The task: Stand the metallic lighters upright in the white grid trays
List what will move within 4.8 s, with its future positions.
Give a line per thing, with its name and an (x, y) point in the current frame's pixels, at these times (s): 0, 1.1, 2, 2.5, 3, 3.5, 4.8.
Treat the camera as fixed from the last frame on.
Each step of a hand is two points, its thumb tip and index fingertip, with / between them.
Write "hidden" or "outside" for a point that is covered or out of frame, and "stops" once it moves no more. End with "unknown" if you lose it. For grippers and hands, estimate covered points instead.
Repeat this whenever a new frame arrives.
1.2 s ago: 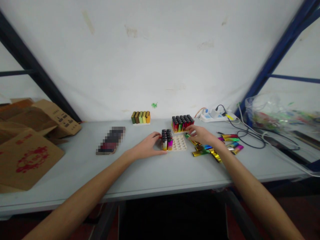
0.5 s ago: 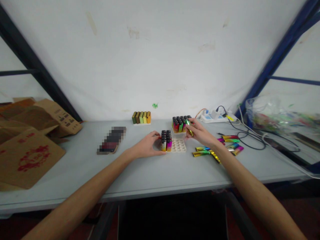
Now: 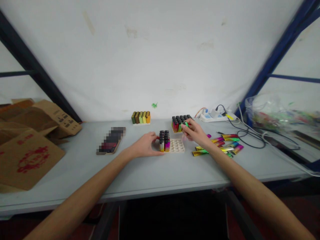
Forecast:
green-gold metallic lighter: (186, 127) (180, 131) (171, 135) stops
purple-gold metallic lighter: (209, 136) (209, 136) (209, 136) (209, 136) (198, 133) (190, 129) (182, 133)
right hand: (182, 126)/(184, 127) (178, 130)/(175, 131) (170, 139)/(172, 138) (198, 133)/(193, 133) (198, 136)/(198, 135) (186, 126)/(188, 131) (178, 130)/(179, 133)

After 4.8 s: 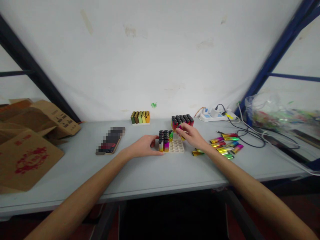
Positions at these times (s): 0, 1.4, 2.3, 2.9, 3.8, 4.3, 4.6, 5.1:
purple-gold metallic lighter: (181, 133) (171, 137) (171, 137) (171, 137) (171, 137) (171, 137) hidden hidden
magenta-gold metallic lighter: (217, 140) (217, 140) (192, 128) (185, 131) (179, 138) (174, 139) stops
right hand: (177, 130)/(178, 132) (213, 141)/(211, 138) (185, 132)/(186, 131) (178, 129)/(187, 137) (174, 135)/(180, 139) (172, 139)/(177, 141) (170, 145)/(175, 145) (203, 142)/(201, 139)

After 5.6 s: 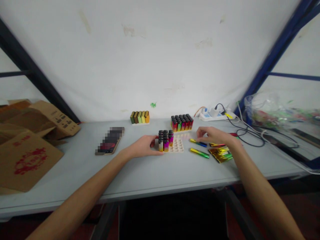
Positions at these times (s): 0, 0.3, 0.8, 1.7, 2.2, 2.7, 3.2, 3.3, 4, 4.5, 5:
blue-gold metallic lighter: (198, 143) (197, 134) (190, 126) (186, 132) (181, 134) (174, 141) (172, 142) stops
green-gold metallic lighter: (199, 153) (199, 153) (199, 153) (199, 153) (199, 153) (199, 153) (199, 153) (199, 153) (189, 125) (184, 134) (184, 134)
right hand: (197, 140)/(197, 138) (197, 137)/(197, 136) (186, 122)/(190, 128) (179, 130)/(187, 138) (176, 132)/(179, 136) (173, 139)/(179, 143) (181, 134)/(183, 139) (188, 138)/(191, 140) (186, 124)/(183, 124) (180, 130)/(184, 136) (178, 132)/(186, 139)

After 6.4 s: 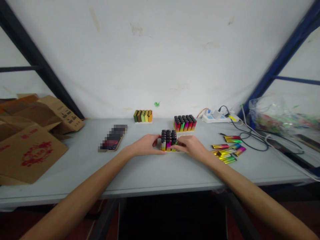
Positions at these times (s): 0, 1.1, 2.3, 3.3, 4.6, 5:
red-gold metallic lighter: (233, 138) (228, 140) (185, 128) (184, 135) (179, 134) (178, 135)
right hand: (171, 148)/(180, 149) (220, 139)/(218, 136) (182, 127)/(184, 131) (181, 129)/(186, 139) (178, 136)/(178, 133) (193, 133)/(188, 130)

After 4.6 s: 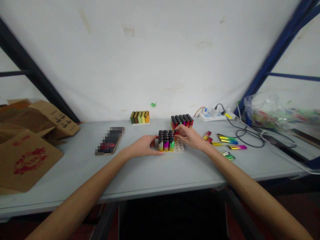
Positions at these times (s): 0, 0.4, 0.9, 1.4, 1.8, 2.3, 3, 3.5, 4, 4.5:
red-gold metallic lighter: (206, 135) (206, 133) (205, 132) (189, 118) (184, 131) (184, 133) (182, 131) (177, 136) stops
right hand: (176, 136)/(175, 133) (190, 133)/(186, 130) (206, 133)/(205, 133) (191, 116)/(188, 117) (183, 125)/(181, 133) (182, 126)/(187, 136) (180, 126)/(179, 130) (176, 134)/(180, 138) (176, 136)/(181, 140) (184, 136)/(185, 138)

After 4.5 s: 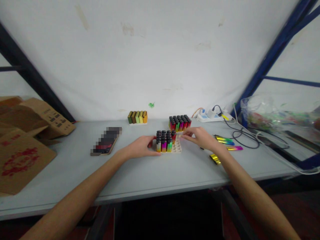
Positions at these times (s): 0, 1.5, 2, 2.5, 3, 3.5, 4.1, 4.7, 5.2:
red-gold metallic lighter: hidden (182, 133) (184, 133) (181, 134) (177, 138) (175, 139) stops
bunch of metallic lighters: (225, 147) (225, 147) (225, 147) (225, 147) (225, 147) (225, 147) (222, 149) (204, 143) (191, 144)
right hand: (182, 137)/(183, 139) (179, 129)/(182, 135) (181, 133)/(185, 140) (178, 132)/(181, 136) (175, 137)/(179, 142) (172, 142)/(175, 142) (220, 158)/(216, 141) (201, 143)/(199, 136) (194, 136)/(191, 132)

